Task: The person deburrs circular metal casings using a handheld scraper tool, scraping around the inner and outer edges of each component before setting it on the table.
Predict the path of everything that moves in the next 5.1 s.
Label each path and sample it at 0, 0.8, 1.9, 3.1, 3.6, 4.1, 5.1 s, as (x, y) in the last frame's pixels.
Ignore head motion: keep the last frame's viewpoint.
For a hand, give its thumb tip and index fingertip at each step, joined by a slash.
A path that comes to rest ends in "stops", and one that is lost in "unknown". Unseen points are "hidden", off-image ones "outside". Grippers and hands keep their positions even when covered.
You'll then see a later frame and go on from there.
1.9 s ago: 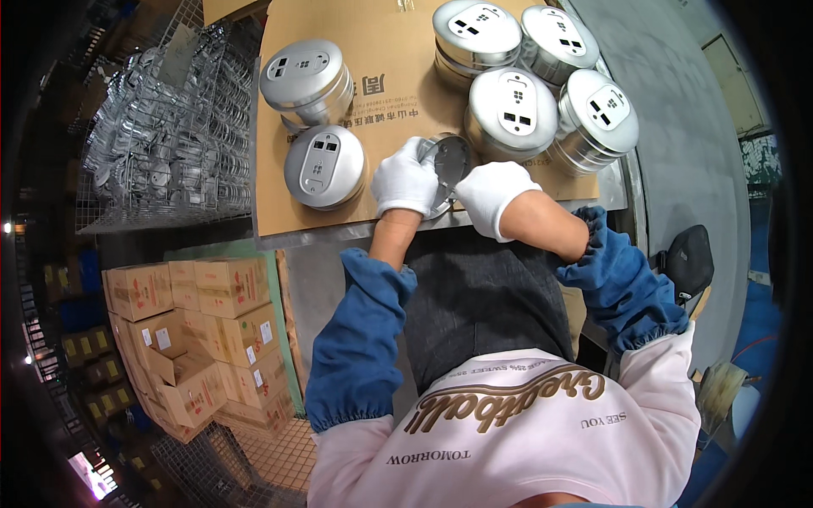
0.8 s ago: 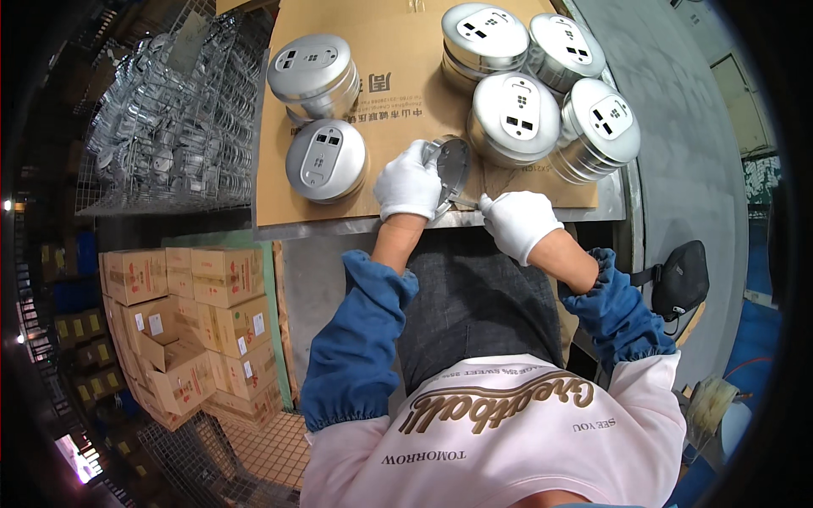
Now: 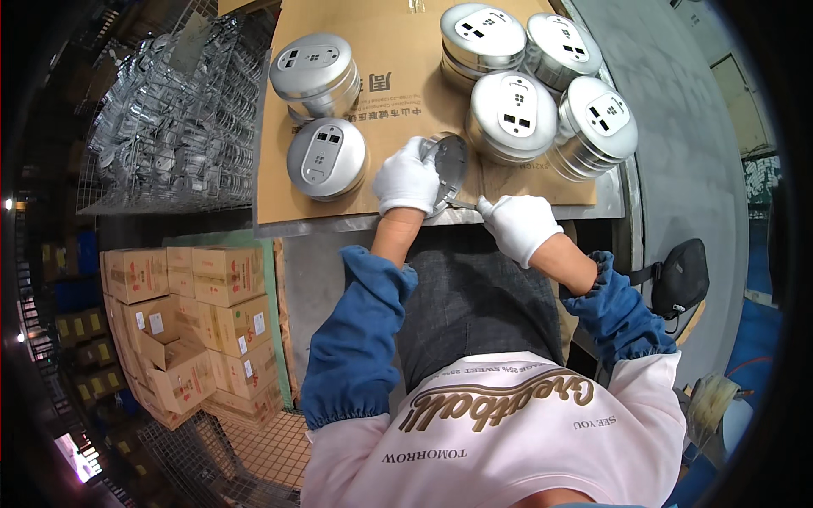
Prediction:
round silver metal casing: (438, 173) (424, 176) (415, 179) (417, 184) (412, 186) (422, 186) (410, 208)
thin metal scraper tool: (474, 207) (468, 211) (472, 219) (450, 220) (460, 220) (452, 219) (475, 226)
left hand: (430, 150)/(423, 149) (406, 146)/(398, 146) (406, 180)/(392, 186) (404, 187)/(397, 191) (399, 192)/(388, 194) (409, 194)/(400, 199) (370, 205)/(391, 196)
right hand: (497, 218)/(490, 204) (492, 232)/(481, 210) (489, 237)/(488, 221) (476, 243)/(464, 222) (475, 235)/(470, 218) (478, 232)/(476, 226) (481, 243)/(481, 217)

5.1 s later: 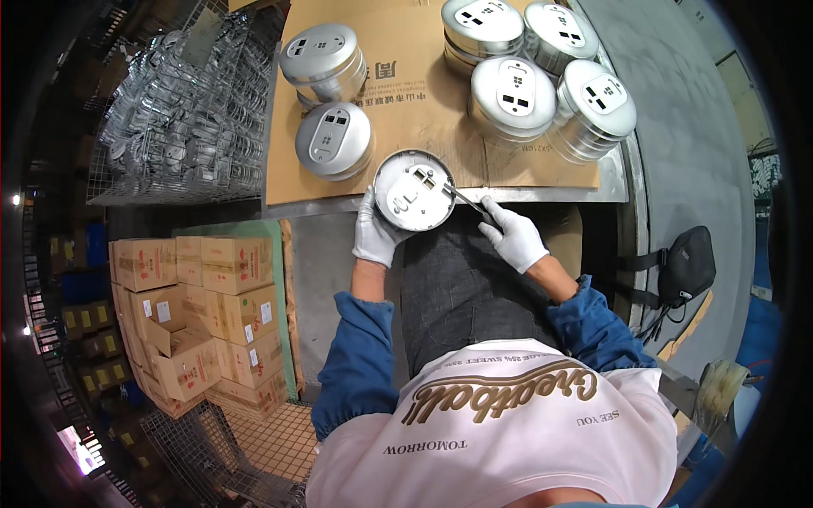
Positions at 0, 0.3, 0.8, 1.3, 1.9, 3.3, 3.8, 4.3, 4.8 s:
round silver metal casing: (414, 190) (423, 186) (430, 167) (439, 168) (427, 167) (427, 168) (436, 168) (439, 168) (441, 174)
thin metal scraper tool: (478, 208) (485, 201) (479, 205) (474, 201) (470, 206) (473, 208) (475, 203) (473, 202) (461, 195)
left hand: (374, 186)/(396, 179) (400, 177)/(407, 181) (417, 165)/(410, 173) (426, 171)/(418, 178) (411, 164)/(408, 176) (410, 166)/(407, 177) (423, 170)/(415, 176) (426, 169)/(416, 180) (428, 178)/(417, 177)
right hand: (484, 226)/(484, 200) (488, 220)/(490, 199) (488, 221)/(496, 212) (490, 214)/(492, 210) (488, 226)/(488, 211) (485, 222)/(489, 209) (491, 216)/(494, 211) (487, 213)/(491, 206) (490, 207)/(488, 205)

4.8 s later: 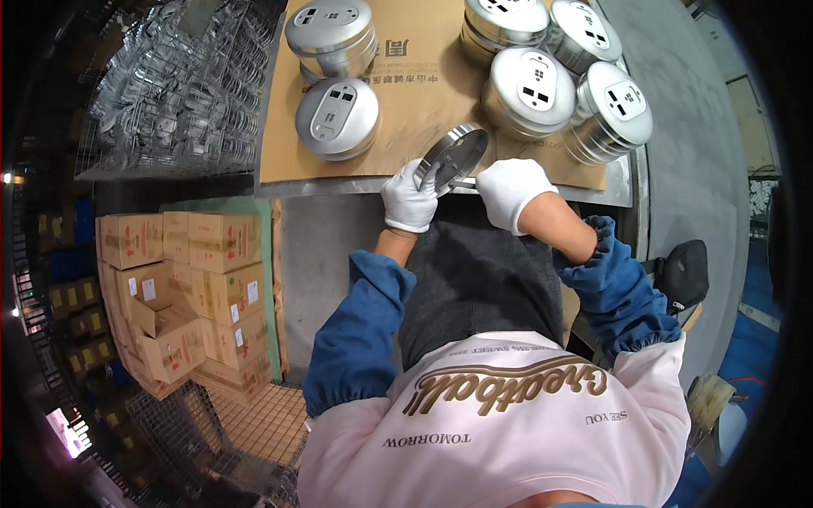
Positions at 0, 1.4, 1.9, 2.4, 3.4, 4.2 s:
round silver metal casing: (451, 160) (446, 157) (420, 159) (423, 181) (439, 153) (425, 153)
thin metal scraper tool: (471, 184) (482, 194) (471, 194) (486, 193) (470, 192) (463, 200)
left hand: (436, 163)/(425, 161) (434, 159)/(424, 165) (406, 164)/(394, 161) (391, 161)/(405, 157) (423, 154)/(415, 160) (407, 152)/(406, 159)
right hand: (501, 200)/(498, 197) (502, 211)/(503, 204) (483, 214)/(483, 196) (490, 210)/(489, 187) (482, 207)/(486, 200) (472, 218)/(474, 199)

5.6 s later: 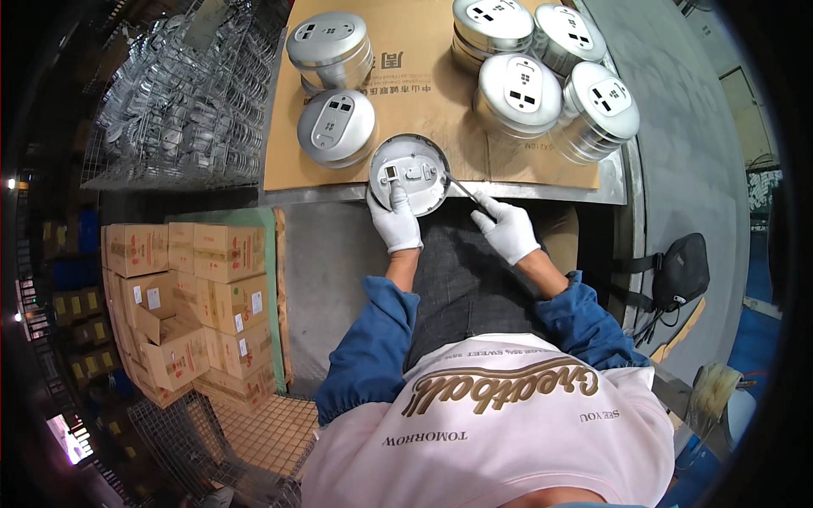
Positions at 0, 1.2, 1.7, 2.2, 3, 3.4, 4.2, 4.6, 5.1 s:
round silver metal casing: (409, 175) (440, 97) (523, 91) (523, 84) stops
round silver metal casing: (334, 124) (334, 124) (334, 124) (334, 124) (334, 124) (361, 128) (415, 162) (418, 145) (425, 144)
thin metal scraper tool: (474, 198) (510, 205) (531, 218) (526, 217) (507, 224) (507, 224) (507, 224) (502, 224) (503, 209)
left hand: (393, 180)/(376, 176) (419, 111)/(419, 102) (521, 131)/(536, 91) (484, 114)/(462, 73) (374, 128)/(342, 102) (362, 122)/(352, 106) (398, 156)/(396, 142) (412, 162)/(394, 139) (405, 131)/(383, 115)
right hand: (475, 214)/(476, 195) (512, 220)/(516, 203) (528, 238)/(531, 223) (525, 239)/(527, 224) (509, 246)/(513, 230) (507, 244)/(511, 226) (508, 246)/(511, 224) (504, 248)/(505, 228) (508, 230)/(513, 207)

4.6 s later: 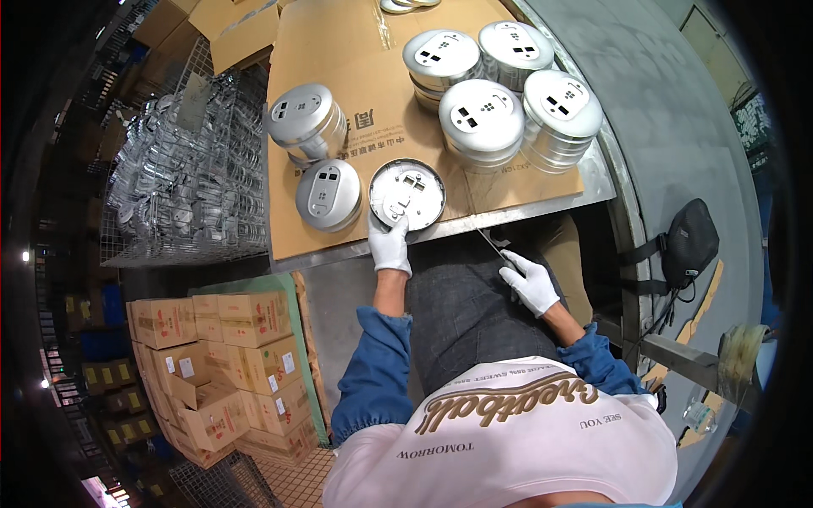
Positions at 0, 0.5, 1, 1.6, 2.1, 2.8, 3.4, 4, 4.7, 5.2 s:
round silver metal casing: (406, 196) (412, 193) (424, 187) (424, 183) (420, 183) (425, 185) (425, 186) (424, 190) (413, 192) (416, 203)
thin metal scraper tool: (499, 251) (496, 237) (471, 205) (457, 201) (462, 212) (463, 206) (462, 210) (466, 212) (461, 213) (474, 206)
left hand: (404, 212)/(384, 194) (390, 185)/(369, 174) (415, 171)/(405, 154) (418, 166)/(411, 151) (412, 162)/(403, 153) (420, 170)/(414, 156) (419, 166)/(413, 153) (413, 172)/(403, 159) (397, 173)/(391, 170) (405, 190)/(395, 195)
right hand: (505, 273)/(504, 254) (504, 256)/(504, 233) (494, 216)/(492, 212) (486, 210)/(487, 211) (490, 229)/(479, 206) (488, 212)/(483, 208) (488, 223)/(475, 203) (486, 223)/(480, 210) (485, 230)/(472, 210) (500, 222)/(483, 200)

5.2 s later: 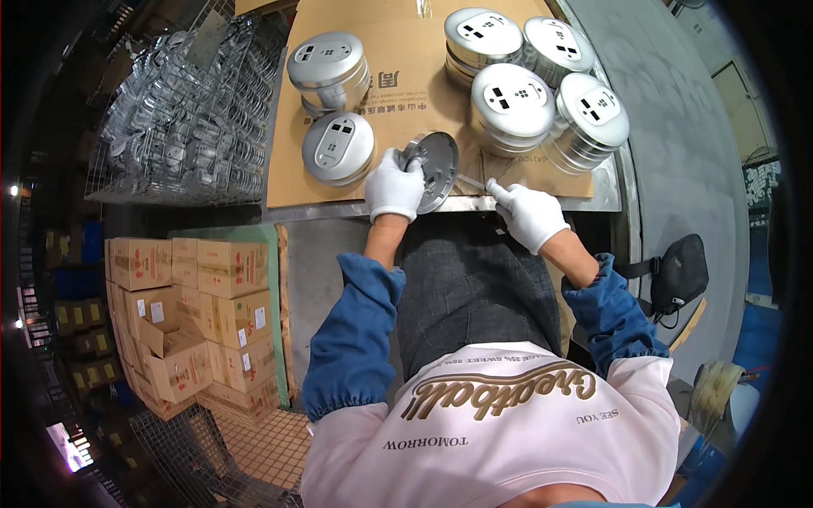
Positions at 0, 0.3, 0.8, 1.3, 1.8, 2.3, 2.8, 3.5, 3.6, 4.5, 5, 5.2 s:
round silver metal casing: (427, 171) (443, 168) (418, 172) (420, 181) (421, 187) (410, 187) (423, 189) (406, 186) (405, 187) (415, 172) (433, 172) (436, 173)
thin metal scraper tool: (483, 187) (470, 190) (467, 191) (449, 214) (444, 213) (443, 225) (439, 222) (460, 218) (469, 212) (477, 173) (467, 205) (465, 205)
left hand: (416, 157)/(403, 161) (435, 155)/(425, 156) (400, 150)/(395, 153) (399, 175)/(395, 184) (403, 186)/(399, 189) (390, 184)/(388, 186) (404, 191)/(399, 192) (380, 187)/(384, 190) (376, 192)/(383, 191) (399, 163)/(395, 168) (423, 172)/(414, 178) (429, 171)/(418, 178)
right hand: (506, 208)/(493, 182) (496, 204)/(482, 187) (484, 209)/(475, 194) (471, 225)/(463, 214) (463, 225)/(460, 222) (467, 250)/(454, 223) (462, 232)/(456, 224) (462, 240)/(463, 211) (462, 231)/(472, 200) (483, 196)/(485, 169) (482, 219)/(487, 215) (484, 218)/(484, 214)

